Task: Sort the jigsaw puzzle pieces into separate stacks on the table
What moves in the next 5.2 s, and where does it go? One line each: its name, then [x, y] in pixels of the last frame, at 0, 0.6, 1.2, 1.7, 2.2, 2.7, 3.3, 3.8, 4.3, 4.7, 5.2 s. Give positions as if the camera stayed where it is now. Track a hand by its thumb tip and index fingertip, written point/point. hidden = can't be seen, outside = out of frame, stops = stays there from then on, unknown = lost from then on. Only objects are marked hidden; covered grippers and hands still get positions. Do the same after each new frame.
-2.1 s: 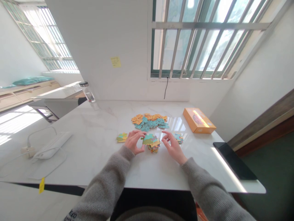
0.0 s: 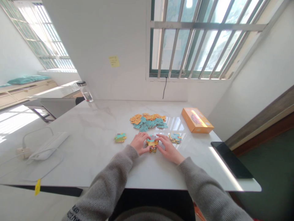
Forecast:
yellow and light blue puzzle piece: [153, 142] [154, 140] [174, 136] stops
green corner puzzle piece with orange marks: hidden hidden [153, 142] [153, 142] [156, 143] [156, 141] [155, 142] [119, 154] [116, 152] stops
left hand: [149, 146]/[150, 141] [149, 146]/[149, 140] [149, 149]/[150, 141] [147, 148]/[149, 141] [150, 146]/[153, 143] [151, 143]/[154, 138] [152, 147]/[155, 140] [116, 158]/[122, 148] [110, 156]/[115, 148] [139, 149]/[143, 145] [150, 148]/[152, 142]
right hand: [158, 146]/[155, 141] [158, 145]/[156, 137] [178, 139]/[176, 135] [169, 141]/[167, 134] [159, 141]/[156, 133] [159, 140]/[161, 140] [158, 143]/[158, 133] [167, 138]/[167, 130] [166, 140]/[164, 133] [159, 146]/[156, 143] [158, 148]/[155, 143]

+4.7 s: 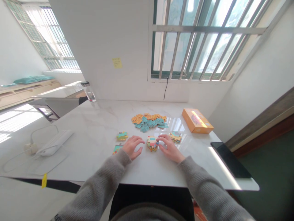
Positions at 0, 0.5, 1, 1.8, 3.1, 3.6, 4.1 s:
pink and teal striped puzzle piece: [153, 142] [154, 144] [155, 142] [157, 141] [122, 135] stops
left hand: [140, 147]/[144, 144] [150, 147]/[153, 141] [152, 145]/[153, 139] [155, 147]/[154, 141] [118, 139]/[118, 137] [119, 139]/[120, 137] [119, 138]/[119, 135]
right hand: [160, 145]/[156, 141] [158, 146]/[156, 142] [160, 141]/[158, 133] [161, 139]/[161, 130] [163, 140]/[162, 132] [162, 141]/[159, 135] [159, 144]/[155, 142]

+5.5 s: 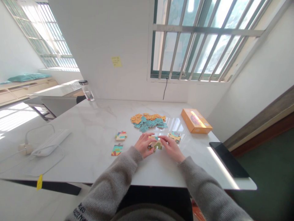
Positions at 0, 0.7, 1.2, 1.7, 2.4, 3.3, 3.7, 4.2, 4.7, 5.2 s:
cream and olive puzzle piece: [157, 144] [158, 145] [154, 143] [122, 134] stops
left hand: [153, 148]/[157, 142] [154, 149]/[157, 144] [148, 149]/[151, 144] [119, 139]/[120, 136] [118, 140]/[119, 137] [147, 148]/[151, 141] [147, 147]/[150, 141] [148, 150]/[151, 145] [153, 151]/[154, 141] [150, 149]/[152, 143]
right hand: [162, 139]/[158, 138] [162, 140]/[160, 132] [164, 139]/[163, 131] [163, 140]/[161, 133] [162, 142]/[157, 139] [158, 147]/[155, 140] [158, 147]/[156, 138] [158, 146]/[156, 136] [159, 141]/[157, 135] [157, 148]/[156, 137]

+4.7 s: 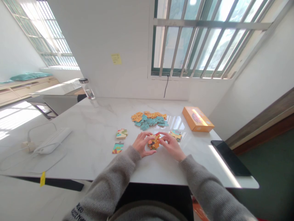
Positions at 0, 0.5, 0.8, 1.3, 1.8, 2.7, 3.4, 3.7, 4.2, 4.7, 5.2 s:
orange patterned puzzle piece: [154, 141] [154, 142] [155, 141] [174, 134] [173, 135] [178, 136] stops
orange and yellow corner puzzle piece: hidden hidden hidden [152, 141] [152, 141] [153, 142] [153, 139] [156, 141] [156, 140] [157, 143] [119, 144]
left hand: [154, 149]/[154, 139] [151, 147]/[152, 141] [152, 147]/[153, 142] [150, 144]/[152, 135] [149, 143]/[152, 135] [150, 147]/[152, 141] [152, 144]/[151, 138] [152, 147]/[154, 141] [152, 147]/[153, 140] [150, 149]/[154, 145] [113, 149]/[115, 147]
right hand: [159, 139]/[158, 133] [158, 146]/[157, 136] [159, 147]/[157, 136] [178, 137]/[178, 130] [169, 136]/[170, 132] [157, 145]/[154, 140] [158, 142]/[157, 132] [160, 137]/[159, 129] [157, 141]/[157, 129] [159, 141]/[158, 129] [161, 140]/[159, 129]

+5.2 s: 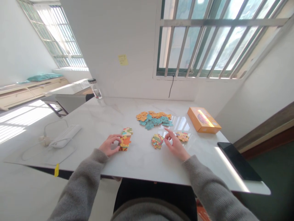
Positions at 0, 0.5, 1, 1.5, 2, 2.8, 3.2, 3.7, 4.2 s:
green and red striped puzzle piece: [157, 140] [157, 140] [157, 140] [158, 140] [158, 138] [160, 141] [156, 139] [127, 129] [128, 131]
left hand: [119, 146]/[120, 144] [118, 149]/[119, 147] [120, 146]/[121, 145] [152, 141]/[155, 135] [154, 137]/[155, 133] [156, 146]/[159, 141] [149, 143]/[152, 139] [123, 133]/[124, 130] [124, 136]/[124, 135]
right hand: [165, 139]/[164, 129] [165, 140]/[163, 130] [161, 143]/[159, 137] [162, 145]/[160, 137] [161, 145]/[161, 133] [162, 139]/[162, 135] [168, 135]/[167, 131] [168, 137]/[168, 127] [165, 139]/[164, 130]

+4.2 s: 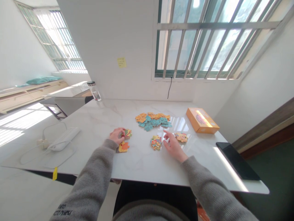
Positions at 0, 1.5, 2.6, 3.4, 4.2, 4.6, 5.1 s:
yellow multicolored puzzle piece: [156, 142] [160, 142] [126, 132] [129, 133] [127, 133] stops
left hand: [123, 138]/[124, 137] [158, 147]/[159, 139] [121, 136]/[123, 132] [130, 136]/[132, 134] [152, 146]/[154, 140] [155, 148]/[158, 142] [156, 147]/[157, 143]
right hand: [164, 140]/[163, 131] [163, 139]/[162, 136] [162, 142]/[159, 140] [158, 145]/[159, 142] [161, 142]/[160, 133] [164, 138]/[161, 133] [165, 137]/[164, 129]

